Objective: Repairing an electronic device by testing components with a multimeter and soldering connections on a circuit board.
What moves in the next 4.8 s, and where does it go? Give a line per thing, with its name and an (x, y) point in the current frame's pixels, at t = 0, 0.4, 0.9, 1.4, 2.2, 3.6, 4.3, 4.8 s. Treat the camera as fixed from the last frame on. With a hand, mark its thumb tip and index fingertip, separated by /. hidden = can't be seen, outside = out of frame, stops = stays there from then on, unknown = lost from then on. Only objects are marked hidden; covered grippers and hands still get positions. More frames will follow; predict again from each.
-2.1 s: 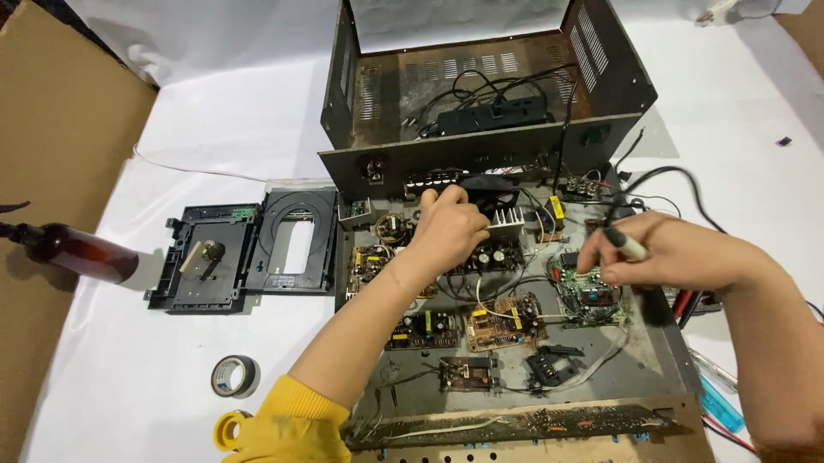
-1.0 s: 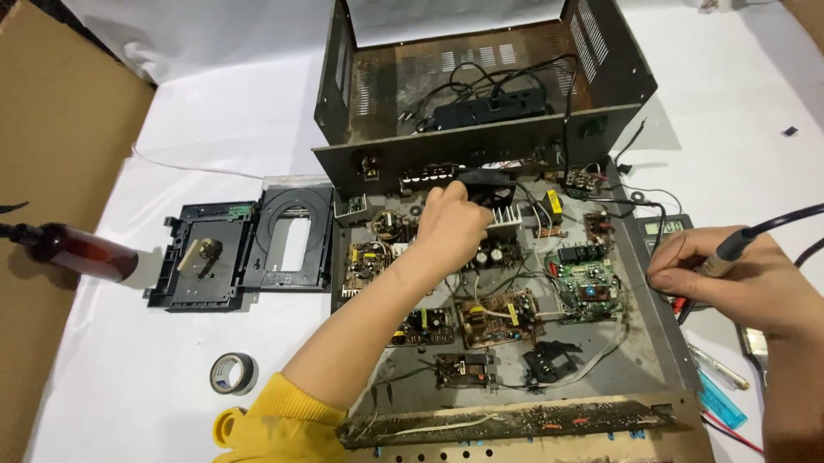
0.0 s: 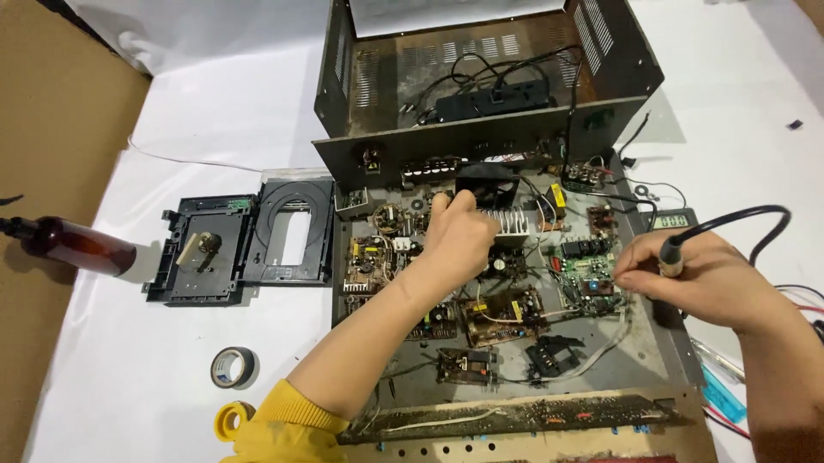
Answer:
soldering iron: (671, 260) (642, 255) (570, 224) (626, 234) (534, 279) (697, 139) (622, 201) (731, 243)
left hand: (456, 239)/(473, 251) (458, 241)/(474, 252) (524, 261)/(533, 235) (527, 260)/(537, 254) (485, 239)/(487, 237) (478, 175)/(487, 181) (469, 173)/(475, 181) (507, 235)/(498, 245)
right hand: (621, 279)/(615, 286) (600, 278)/(594, 277) (534, 244)/(539, 238) (563, 233)/(565, 223) (550, 295)/(551, 285) (660, 173)/(653, 165) (603, 223)/(601, 235) (722, 210)/(677, 228)

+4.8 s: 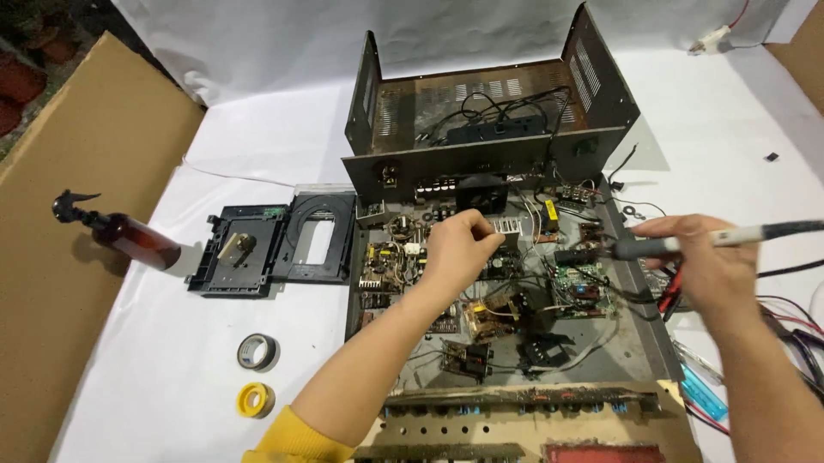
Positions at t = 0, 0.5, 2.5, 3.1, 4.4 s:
soldering iron: (689, 242) (736, 234) hidden (688, 276) (682, 228)
thin solder wire: hidden hidden (522, 278) (518, 277) (491, 258)
left hand: (500, 235)/(492, 243) (506, 248)/(497, 255) (512, 274)/(513, 271) (507, 271)/(491, 273) (484, 255)/(471, 260)
right hand: (680, 214)/(645, 230) (687, 227)/(699, 223) unknown

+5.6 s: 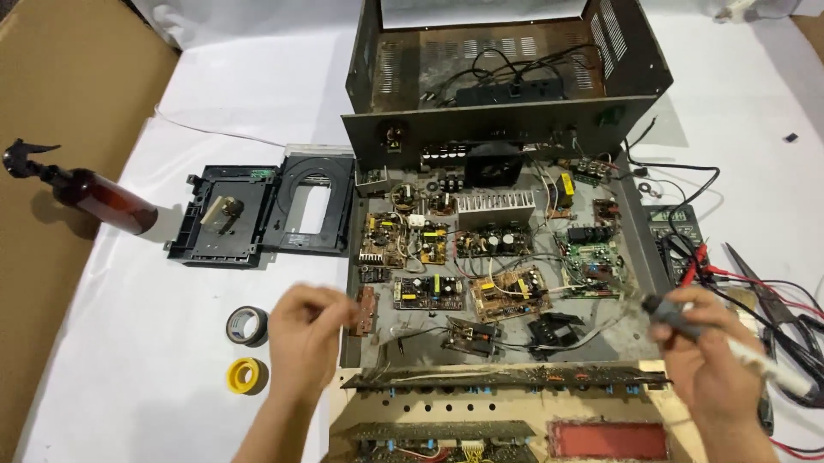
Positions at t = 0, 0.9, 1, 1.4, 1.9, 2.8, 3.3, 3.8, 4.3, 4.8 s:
soldering iron: (721, 341) (639, 266) (639, 268) (637, 269) (636, 271) (631, 268) (627, 265) (627, 249) (617, 249) (616, 246)
thin solder wire: (364, 313) (504, 256) (504, 258) (508, 258) (504, 258) (503, 258) (504, 256) (510, 247) stops
left hand: (357, 304)/(348, 307) (490, 258)/(489, 259) (493, 257)/(492, 260) (493, 257)/(494, 256) (493, 260)/(493, 262) (493, 262)/(490, 266) (490, 259)/(490, 260) (496, 249)/(497, 251) (493, 248)/(491, 255) (493, 248)/(491, 255)
right hand: (701, 327)/(680, 322) (595, 255)/(597, 254) (594, 256)/(596, 255) (596, 254)/(597, 254) (595, 257)/(596, 257) (588, 256)/(588, 255) (582, 257)/(585, 252) (583, 239)/(585, 236) (572, 240)/(576, 235) (572, 237)/(576, 232)

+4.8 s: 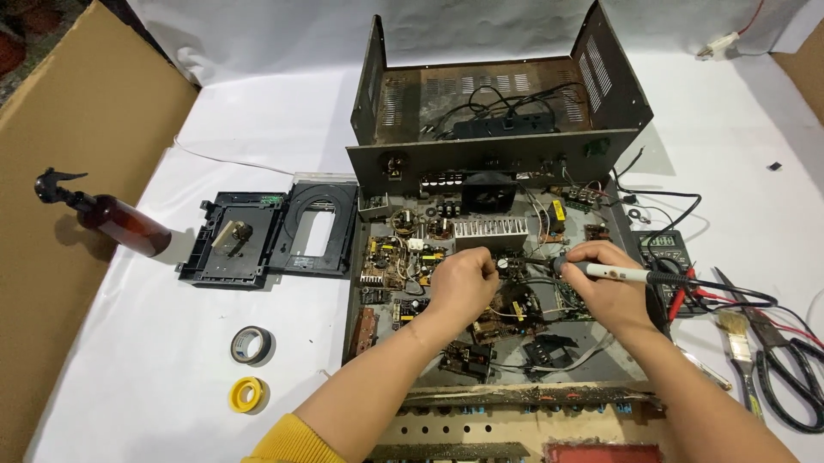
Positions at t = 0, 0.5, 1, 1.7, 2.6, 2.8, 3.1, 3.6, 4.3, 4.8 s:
soldering iron: (608, 271) (611, 269) (595, 261) (594, 258) (609, 254) (581, 250) (574, 242) (574, 240) (568, 236) (556, 235)
thin solder wire: (503, 273) (501, 265) (498, 262) (498, 265) (479, 255) (483, 258) (484, 260) (482, 262) (456, 259) (460, 265)
left hand: (490, 272)/(488, 279) (486, 268)/(487, 272) (488, 270)/(489, 273) (488, 271)/(487, 274) (469, 255)/(467, 258) (471, 261)/(472, 263) (473, 262)/(473, 265) (471, 262)/(470, 266) (446, 265)/(444, 265) (453, 267)/(451, 270)
right hand: (565, 263)/(569, 258) (567, 260)/(571, 255) (557, 257)/(559, 253) (559, 256)/(556, 249) (559, 252)/(562, 248) (543, 250)/(544, 242) (537, 248)/(537, 239) (537, 244)/(537, 236) (523, 246)/(525, 234) (518, 244)/(520, 235)

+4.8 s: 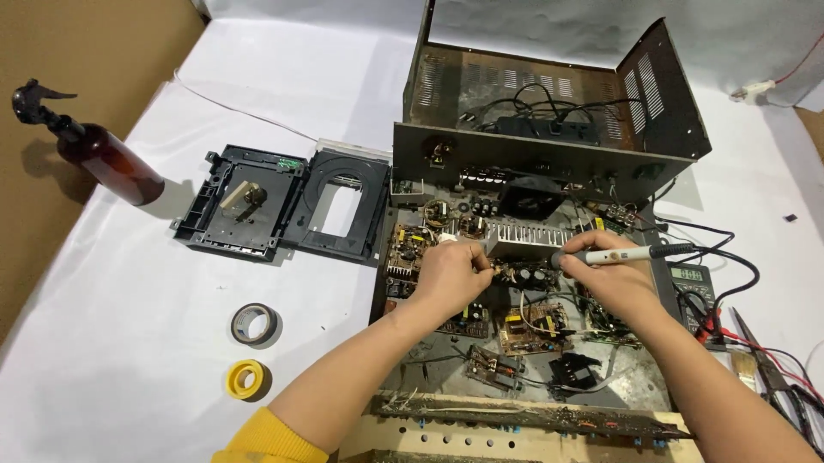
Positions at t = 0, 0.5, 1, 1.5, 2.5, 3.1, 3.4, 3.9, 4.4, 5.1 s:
soldering iron: (608, 256) (601, 249) (599, 250) (581, 254) (578, 254) (573, 260) (579, 251) (568, 247) (566, 247) (569, 253)
thin solder wire: (497, 270) (503, 270) (491, 265) (484, 264) (486, 267) (473, 267) (465, 266) (474, 267) (474, 267) (462, 265)
left hand: (489, 271)/(487, 273) (494, 275)/(492, 278) (482, 276)/(479, 277) (477, 271)/(472, 277) (476, 271)/(475, 276) (463, 271)/(460, 280) (455, 270)/(453, 275) (458, 276)/(459, 280) (459, 275)/(458, 278) (451, 274)/(450, 273)
right hand: (564, 259)/(566, 249) (557, 257)/(559, 250) (555, 268)/(557, 255) (539, 267)/(540, 254) (539, 263)/(539, 252) (531, 267)/(530, 257) (535, 261)/(536, 251) (528, 257)/(531, 247) (527, 258)/(528, 248) (531, 270)/(529, 254)

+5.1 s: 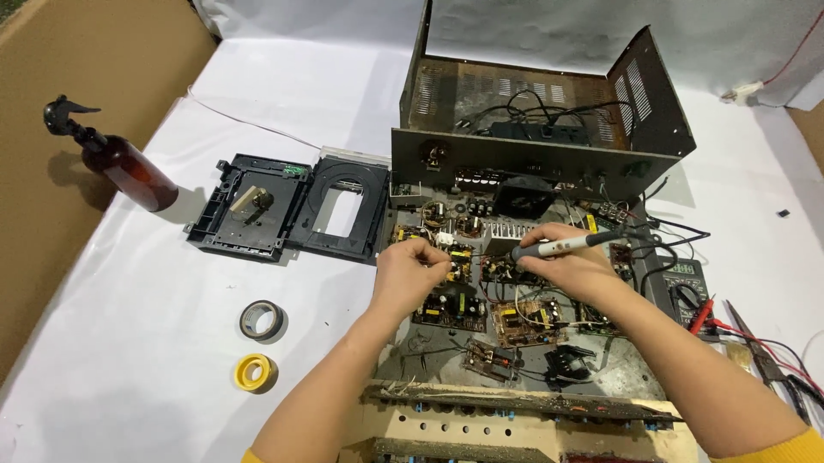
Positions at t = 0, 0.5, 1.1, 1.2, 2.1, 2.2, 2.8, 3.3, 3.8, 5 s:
soldering iron: (559, 247) (559, 250) (555, 248) (555, 247) (541, 266) (538, 255) (525, 249) (526, 245) (525, 245) (524, 255)
thin solder wire: (457, 261) (467, 274) (472, 269) (472, 269) (471, 277) (473, 274) (473, 272) (472, 270) (472, 271) (452, 274)
left hand: (447, 269)/(445, 269) (458, 280)/(457, 285) (461, 278)/(460, 282) (462, 278)/(460, 283) (465, 292)/(460, 293) (464, 290)/(461, 290) (464, 285)/(462, 291) (464, 282)/(462, 288) (465, 282)/(461, 288) (440, 281)/(440, 289)
right hand: (523, 264)/(521, 249) (521, 263)/(523, 251) (520, 263)/(518, 248) (522, 257)/(520, 245) (510, 266)/(511, 261) (509, 264)/(510, 258) (508, 260)/(503, 256) (505, 257)/(505, 254) (504, 259)/(505, 258) (496, 259)/(495, 248)

